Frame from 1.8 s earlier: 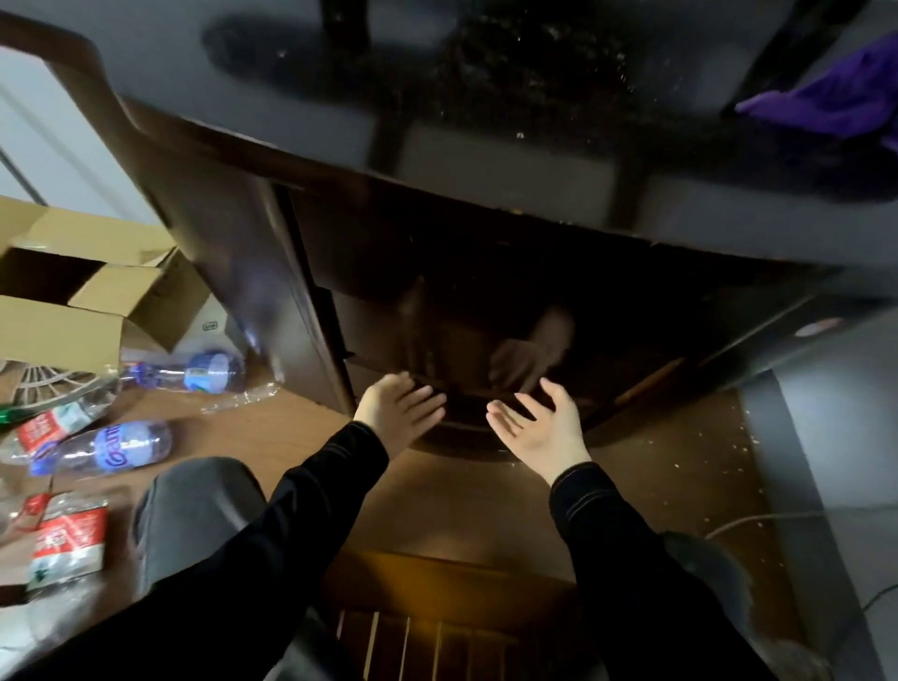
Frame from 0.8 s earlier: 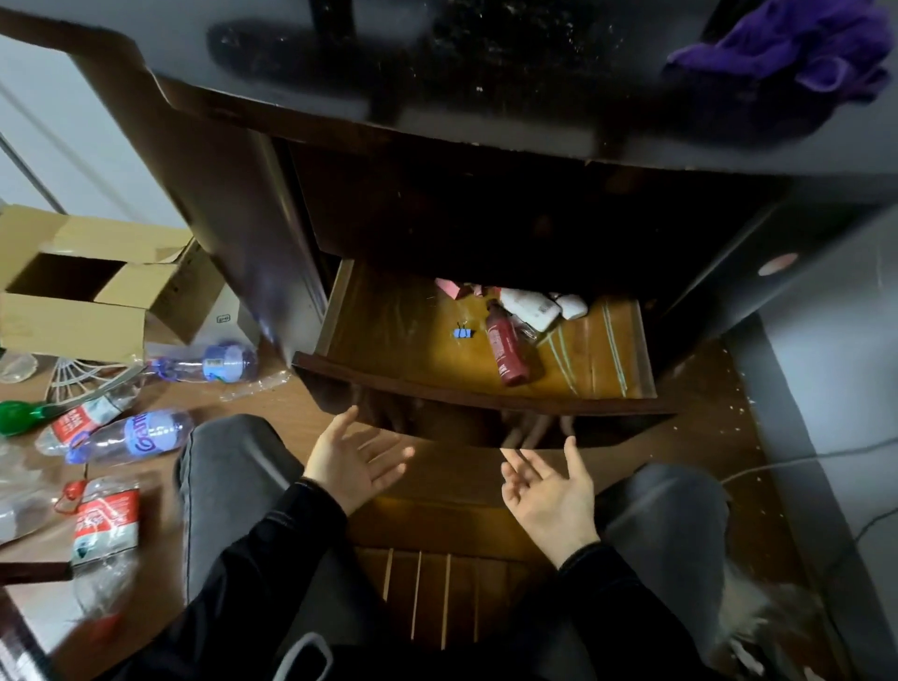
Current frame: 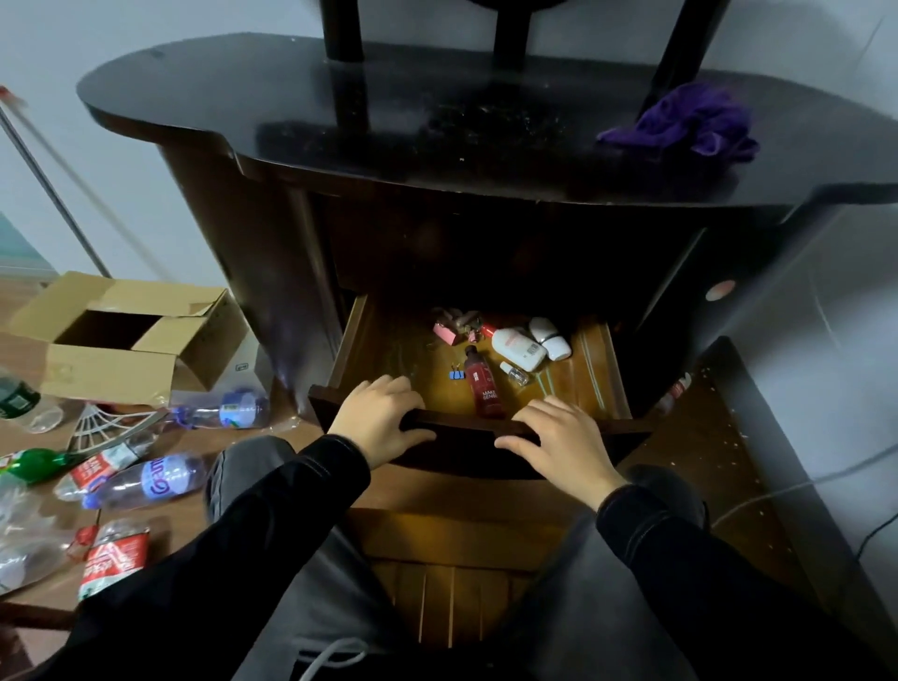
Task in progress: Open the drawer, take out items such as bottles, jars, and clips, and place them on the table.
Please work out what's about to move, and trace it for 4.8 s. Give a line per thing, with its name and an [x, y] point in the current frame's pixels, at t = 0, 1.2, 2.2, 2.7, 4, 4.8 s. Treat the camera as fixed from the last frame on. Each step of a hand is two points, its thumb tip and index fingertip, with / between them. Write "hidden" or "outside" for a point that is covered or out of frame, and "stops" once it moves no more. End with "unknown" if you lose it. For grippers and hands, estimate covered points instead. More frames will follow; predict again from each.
wooden drawer: [477, 379] [474, 429] stops
dark red bottle: [481, 382] [481, 382] [491, 414] [455, 379] [369, 138] [351, 42]
white bottle with red cap: [515, 347] [515, 347] [515, 347] [511, 401] [526, 197] [434, 109]
left hand: [436, 429]/[422, 412] [448, 490]/[433, 489] [471, 434]/[468, 421] [477, 391]/[466, 373] [408, 151]/[394, 135] [375, 77]/[355, 55]
right hand: [497, 436]/[519, 425] [505, 486]/[518, 506] [478, 410]/[504, 384] [524, 382]/[524, 378] [507, 188]/[526, 182] [429, 67]/[460, 88]

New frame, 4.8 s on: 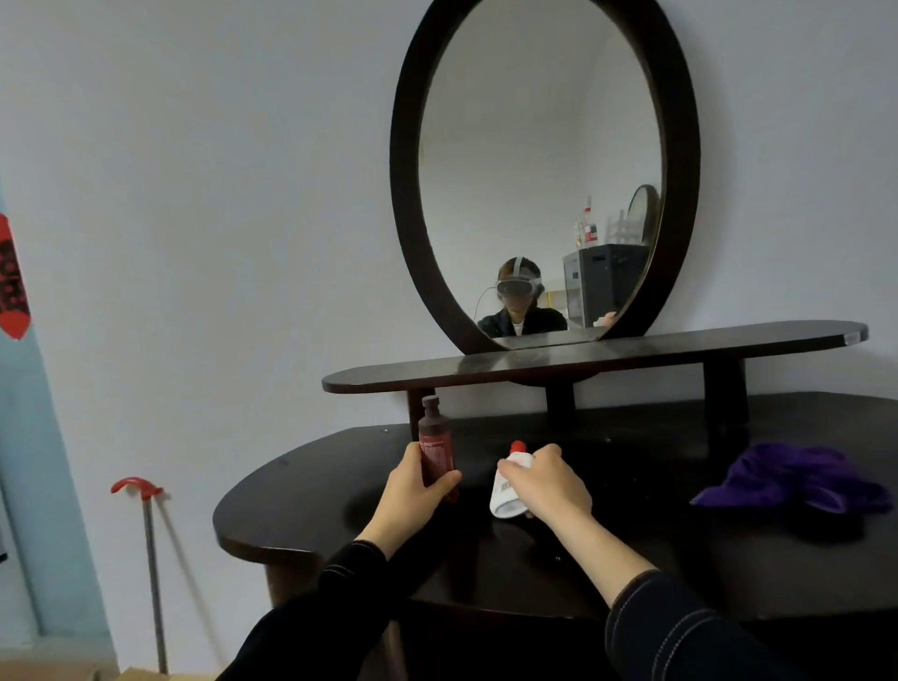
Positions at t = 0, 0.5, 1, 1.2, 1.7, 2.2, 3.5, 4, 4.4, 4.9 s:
white bottle with red cap: [511, 483] [494, 481] [482, 477] stops
left hand: [458, 472]/[439, 456] [452, 475]/[439, 460] [444, 475]/[427, 456] [441, 503]/[419, 472] outside outside outside outside outside outside
right hand: [504, 459]/[533, 467] [490, 492]/[501, 454] [496, 493]/[500, 461] [516, 515]/[519, 482] outside outside outside outside outside outside

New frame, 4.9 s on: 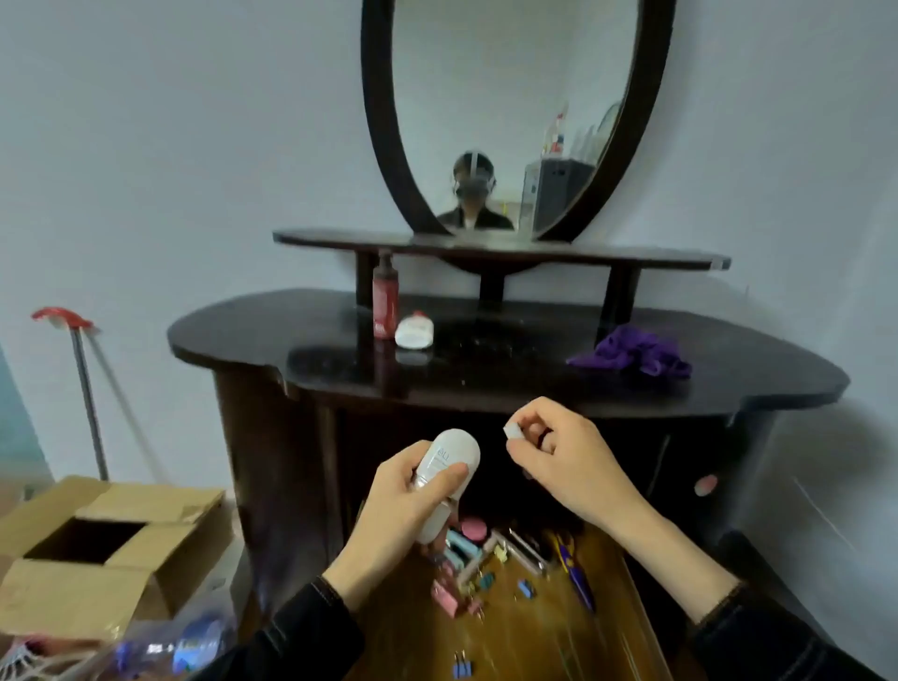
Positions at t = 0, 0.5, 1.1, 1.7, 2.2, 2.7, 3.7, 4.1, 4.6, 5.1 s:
small white rounded bottle: [443, 479] [452, 338] [458, 329] [451, 346] [448, 342] [449, 335] stops
small clear nail polish bottle: [518, 438] [499, 353] [495, 346] [507, 338] hidden hidden [469, 341] stops
left hand: [467, 465]/[459, 474] [463, 331]/[456, 320] [469, 345]/[470, 328] [454, 317]/[437, 329] [399, 326]/[374, 301] [391, 323]/[377, 304] [386, 331]/[378, 311] [392, 328]/[374, 314] [461, 531]/[477, 511] [462, 599]/[445, 568]
right hand: [511, 442]/[514, 437] [495, 341]/[494, 352] [490, 335]/[492, 334] [493, 339]/[498, 323] [432, 352]/[461, 332] [455, 337]/[478, 318] [471, 337]/[472, 343] [488, 355]/[489, 340] [546, 492]/[530, 495] [514, 588]/[506, 590]

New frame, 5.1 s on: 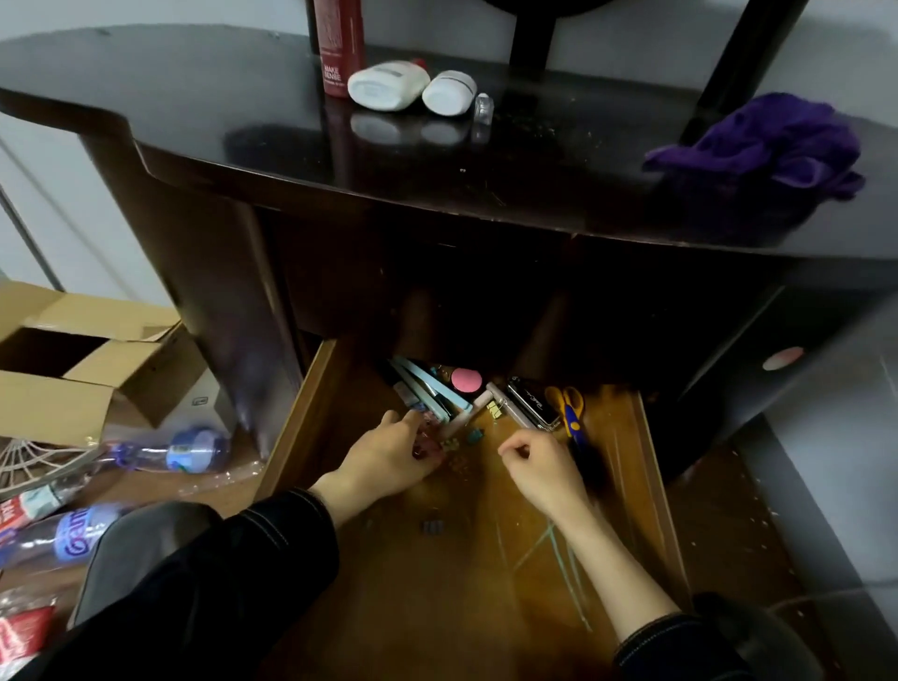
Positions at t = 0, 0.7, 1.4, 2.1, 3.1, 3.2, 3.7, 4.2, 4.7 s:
large pink binder clip: [425, 447] [416, 428] [410, 432] [291, 265] [296, 91] stops
small pink binder clip: [459, 462] [459, 462] [485, 446] [436, 261] [332, 102] stops
blue binder clip: [434, 527] [434, 527] [434, 527] [434, 527] [434, 527] [434, 527] [434, 527] [434, 527] [438, 495]
left hand: [442, 457]/[425, 420] [390, 416]/[411, 415] [386, 412]/[400, 415] [269, 227]/[265, 224] [258, 52]/[245, 21] [235, 55]/[222, 16] [364, 405]/[377, 393] [396, 439]/[410, 442] [399, 451]/[414, 457]
right hand: [505, 449]/[495, 451] [468, 465]/[470, 445] [490, 445]/[488, 442] [425, 217]/[431, 242] [355, 94]/[328, 71] [364, 92]/[340, 69] [411, 337]/[386, 347] [437, 494]/[432, 490] [441, 484]/[440, 490]

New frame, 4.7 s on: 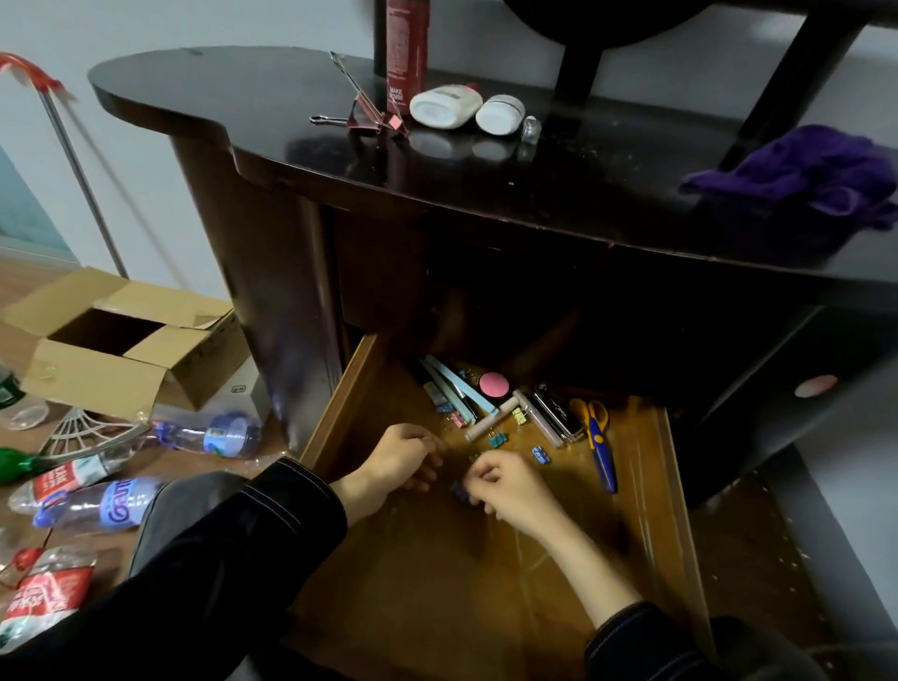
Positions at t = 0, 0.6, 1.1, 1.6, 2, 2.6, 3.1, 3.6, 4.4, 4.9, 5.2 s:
blue binder clip: [462, 490] [433, 472] [436, 473] [436, 479] [429, 478] [432, 484] [423, 460] [416, 464] [426, 449] hidden hidden
small blue binder clip: [540, 455] [537, 454] [535, 454] [446, 465] [426, 470] hidden hidden hidden hidden hidden hidden
yellow binder clip: [476, 455] [476, 455] [476, 455] [480, 460] [483, 463] [439, 473] hidden hidden hidden hidden hidden
teal binder clip: [498, 440] [498, 440] [498, 440] [498, 440] [498, 440] [498, 440] [498, 438] [488, 458] [496, 438] [487, 314] [476, 140]
left hand: [427, 445]/[441, 452] [445, 453]/[457, 464] [450, 448]/[463, 463] [451, 447]/[459, 462] [447, 451]/[458, 462] [451, 445]/[451, 456] [443, 441]/[444, 452] [444, 428]/[434, 448] [446, 429]/[448, 435] [477, 261]/[440, 299] [374, 44]/[351, 100]
right hand: [465, 480]/[464, 485] [534, 446]/[536, 431] [542, 451]/[540, 457] [460, 456]/[454, 453] [483, 469]/[480, 450] [443, 470]/[438, 465] [500, 439]/[505, 413] [496, 454]/[499, 445] [497, 436]/[502, 437] [487, 316]/[499, 325] [471, 124]/[487, 140]

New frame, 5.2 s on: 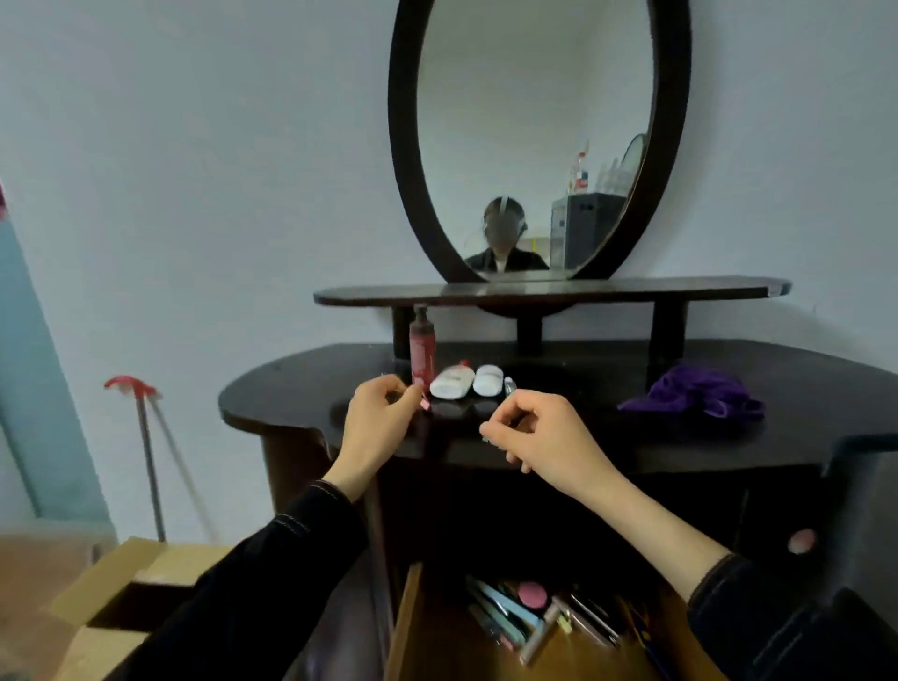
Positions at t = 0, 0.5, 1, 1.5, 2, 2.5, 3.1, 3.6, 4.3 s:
teal binder clip: [487, 438] [440, 420] [440, 420] [429, 422] stops
slim beige cosmetic tube: [581, 622] [581, 622] [581, 622] [581, 622] [581, 622] [578, 621] [575, 621] [540, 658] [497, 666]
left hand: [417, 385]/[407, 415] [417, 405]/[407, 412] [428, 414]/[420, 398] [402, 428]/[404, 404] [398, 440]/[393, 414] [503, 661]/[511, 657] [523, 673]/[534, 678] [545, 650]/[545, 660] [511, 641]/[508, 643]
right hand: [481, 426]/[492, 434] [428, 401]/[441, 415] [433, 399]/[441, 411] [432, 423]/[438, 424] [465, 417]/[462, 416] [563, 611]/[554, 615] [590, 640]/[602, 642] outside [591, 621]/[595, 609]

